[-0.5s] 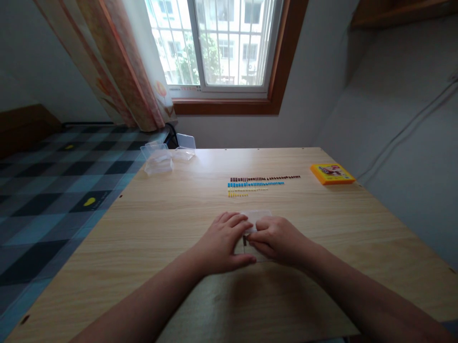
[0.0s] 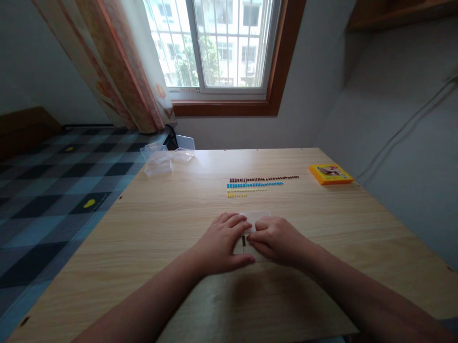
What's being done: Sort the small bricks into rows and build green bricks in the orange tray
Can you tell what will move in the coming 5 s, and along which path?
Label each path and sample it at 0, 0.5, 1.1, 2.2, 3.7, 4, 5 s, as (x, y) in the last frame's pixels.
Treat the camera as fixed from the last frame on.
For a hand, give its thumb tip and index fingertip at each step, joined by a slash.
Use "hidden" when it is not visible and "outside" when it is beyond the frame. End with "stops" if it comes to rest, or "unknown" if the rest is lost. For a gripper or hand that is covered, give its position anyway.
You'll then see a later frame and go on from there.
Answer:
small brown brick: (230, 180) (230, 180) (230, 179) (217, 192) (256, 250) (258, 253) (249, 241)
left hand: (254, 264)/(254, 230) (225, 208)/(229, 207) (225, 179)/(229, 178) (216, 190)/(215, 191) (258, 256)/(256, 251) (249, 251)/(251, 239) (253, 265)/(255, 236)
right hand: (253, 242)/(258, 248) (253, 242)/(261, 249) (258, 238)/(258, 241) (267, 232)/(261, 231) (269, 248)/(269, 253) (268, 250)/(269, 257) (258, 245)/(258, 249)

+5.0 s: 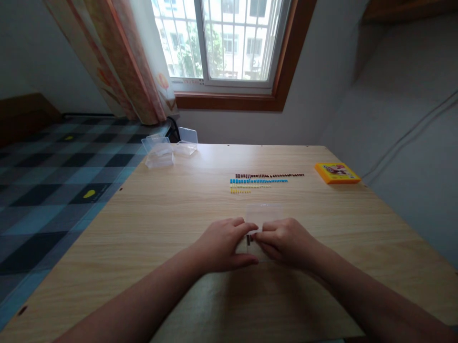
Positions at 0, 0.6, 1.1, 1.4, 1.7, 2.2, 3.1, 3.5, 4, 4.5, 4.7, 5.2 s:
small brown brick: (237, 176) (237, 176) (237, 176) (237, 176) (237, 176) (237, 176) (237, 176) (233, 179) (227, 183) (220, 188) (238, 205) (261, 245)
left hand: (256, 262)/(257, 233) (255, 261)/(257, 233) (255, 262)/(258, 233) (256, 261)/(257, 233) (256, 262)/(258, 233) (254, 251)/(249, 234) (229, 174)/(232, 172) (222, 172)/(225, 174) (218, 176)/(218, 174) (217, 186)/(218, 185) (233, 209)/(236, 204) (257, 246)/(258, 251)
right hand: (261, 242)/(261, 246) (260, 241)/(257, 243) (260, 242)/(257, 243) (261, 241)/(259, 244) (262, 241)/(265, 246) (261, 242)/(263, 246) (280, 239)/(271, 238) (280, 242)/(271, 242) (282, 240)/(271, 238) (283, 239)/(274, 237) (283, 238)/(274, 235) (282, 235)/(273, 232)

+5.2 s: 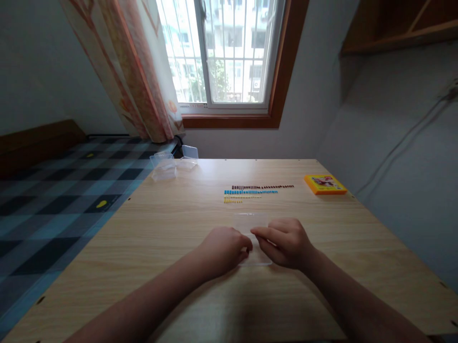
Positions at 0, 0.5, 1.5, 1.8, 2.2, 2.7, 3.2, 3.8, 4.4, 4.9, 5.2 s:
small brown brick: (247, 250) (248, 250) (245, 244) (244, 243) (243, 243) stops
left hand: (243, 252)/(245, 257) (240, 248)/(242, 244) (246, 268)/(247, 239) stops
right hand: (259, 238)/(253, 236) (262, 251)/(259, 257) (253, 250)/(254, 254) (252, 249)/(250, 251) (251, 249)/(250, 250) (250, 249)/(249, 250) (249, 249)/(248, 251) (251, 248)/(252, 253) stops

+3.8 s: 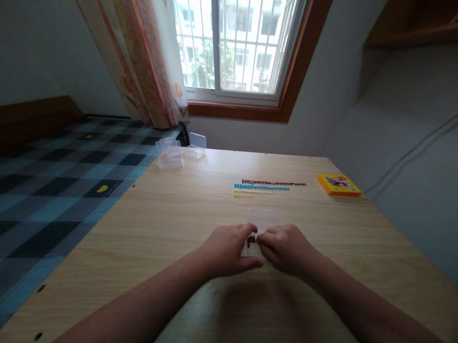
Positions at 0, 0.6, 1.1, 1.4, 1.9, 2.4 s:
left hand: (259, 265)/(255, 236) (259, 265)/(255, 236) (259, 265)/(256, 236) (259, 264)/(256, 236) (228, 206)/(225, 215) (234, 187)/(233, 181)
right hand: (263, 245)/(263, 250) (264, 245)/(262, 249) (264, 245)/(262, 249) (264, 245)/(264, 249) (263, 241)/(261, 245) (300, 213)/(297, 216)

